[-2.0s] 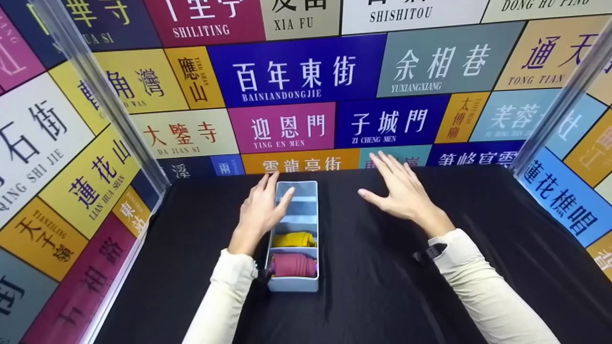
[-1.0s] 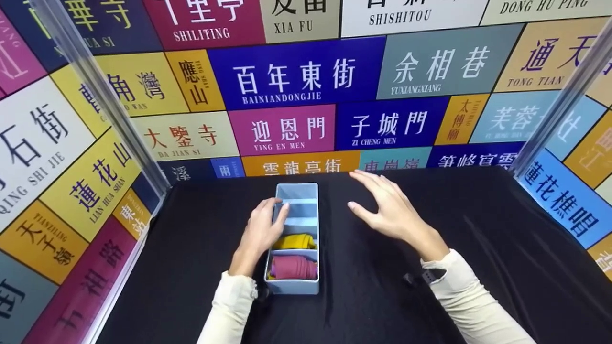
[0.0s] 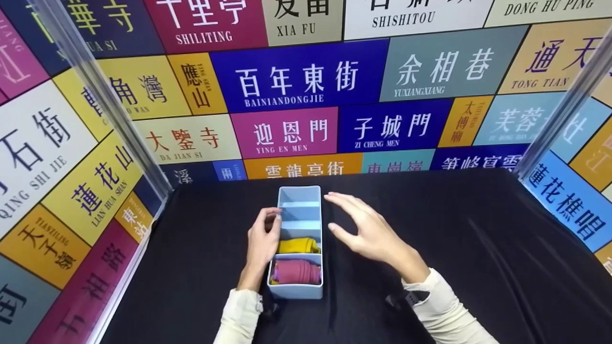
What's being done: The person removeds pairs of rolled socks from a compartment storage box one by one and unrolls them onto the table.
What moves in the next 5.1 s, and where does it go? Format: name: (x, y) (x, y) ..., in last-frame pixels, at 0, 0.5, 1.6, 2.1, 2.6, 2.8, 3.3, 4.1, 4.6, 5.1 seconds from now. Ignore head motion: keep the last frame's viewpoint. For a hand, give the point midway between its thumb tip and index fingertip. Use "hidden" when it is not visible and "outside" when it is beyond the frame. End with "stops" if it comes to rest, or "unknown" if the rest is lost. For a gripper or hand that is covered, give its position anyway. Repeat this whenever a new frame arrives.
right hand: (336, 208) (325, 223) (309, 264) (308, 264) (304, 266) (304, 268) (307, 273) (307, 272) (304, 265) (305, 264)

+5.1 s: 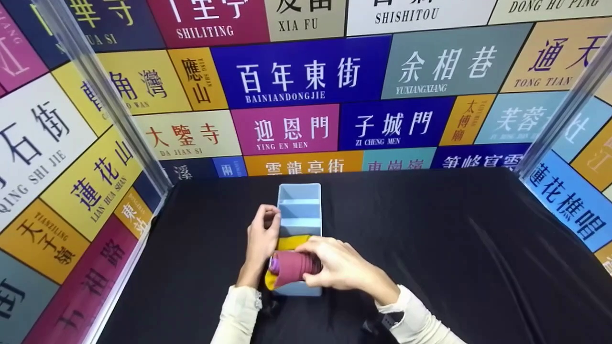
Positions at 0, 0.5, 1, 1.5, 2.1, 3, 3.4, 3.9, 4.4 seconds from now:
pink sock with purple cuff and yellow toe: (293, 266) (298, 256) (314, 240) (334, 236) (357, 249) (363, 243) (370, 243) (370, 247) (366, 246)
left hand: (286, 209) (285, 209) (285, 210) (285, 209) (286, 210) (313, 214) (361, 251) (373, 271) (374, 276)
right hand: (305, 261) (311, 252) (328, 238) (347, 233) (370, 241) (377, 234) (375, 239) (377, 242) (379, 233)

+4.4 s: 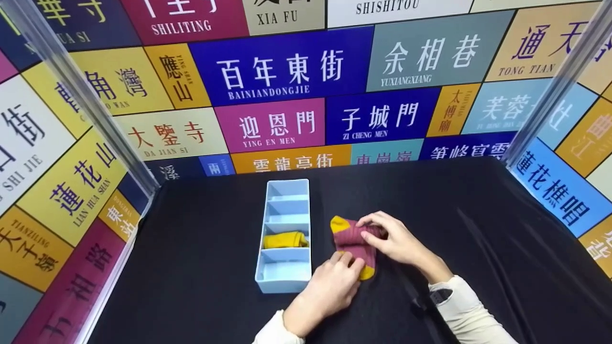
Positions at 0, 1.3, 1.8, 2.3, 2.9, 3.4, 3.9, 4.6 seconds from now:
right hand: (368, 227) (363, 215) (360, 217) (363, 211) (364, 208) (366, 201) (368, 200) (371, 196)

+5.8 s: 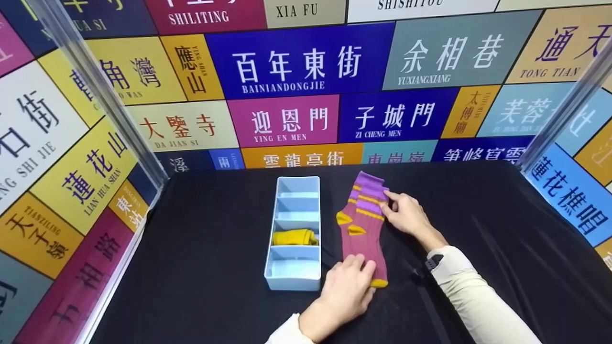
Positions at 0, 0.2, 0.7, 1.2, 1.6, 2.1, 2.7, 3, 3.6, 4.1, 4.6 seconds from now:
pink sock with purple cuff and yellow toe: (366, 235) (368, 234) (373, 234) (380, 235) (386, 236) (391, 237) stops
left hand: (375, 274) (377, 274) (380, 272) (378, 266) (369, 263) (377, 270) (395, 287) (393, 284) (363, 237) (313, 206) (297, 200)
right hand: (388, 194) (389, 195) (383, 200) (389, 201) (400, 199) (405, 199) (407, 201) (406, 202) (393, 201) (365, 203) (343, 215)

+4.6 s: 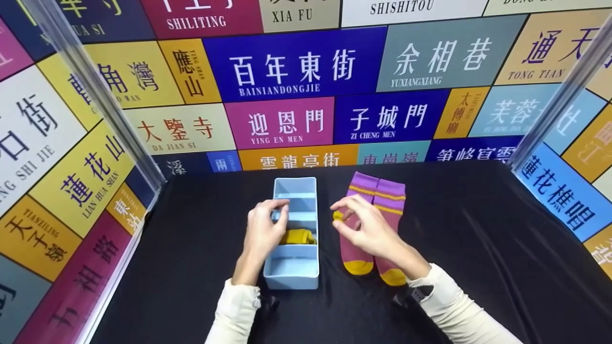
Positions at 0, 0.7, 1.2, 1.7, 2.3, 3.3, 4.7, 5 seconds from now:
rolled yellow socks: (297, 237) (297, 237) (297, 237) (297, 237) (289, 236) stops
left hand: (295, 200) (286, 201) (283, 205) stops
right hand: (340, 213) (321, 230) (319, 230) (311, 229) (304, 231) stops

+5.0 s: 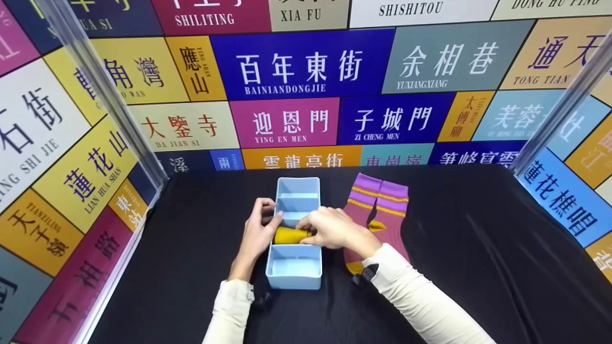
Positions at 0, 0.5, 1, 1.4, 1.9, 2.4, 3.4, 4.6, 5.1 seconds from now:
rolled yellow socks: (292, 235) (296, 232) (303, 226) (316, 215) (333, 214) (357, 221) (399, 227) (421, 239) (421, 237)
left hand: (285, 205) (285, 205) (285, 205) (286, 206) (285, 205) (285, 205) (285, 205) (305, 205) (384, 232)
right hand: (304, 233) (308, 224) (315, 222) (327, 213) (346, 212) (371, 217) (412, 221) (434, 229) (431, 231)

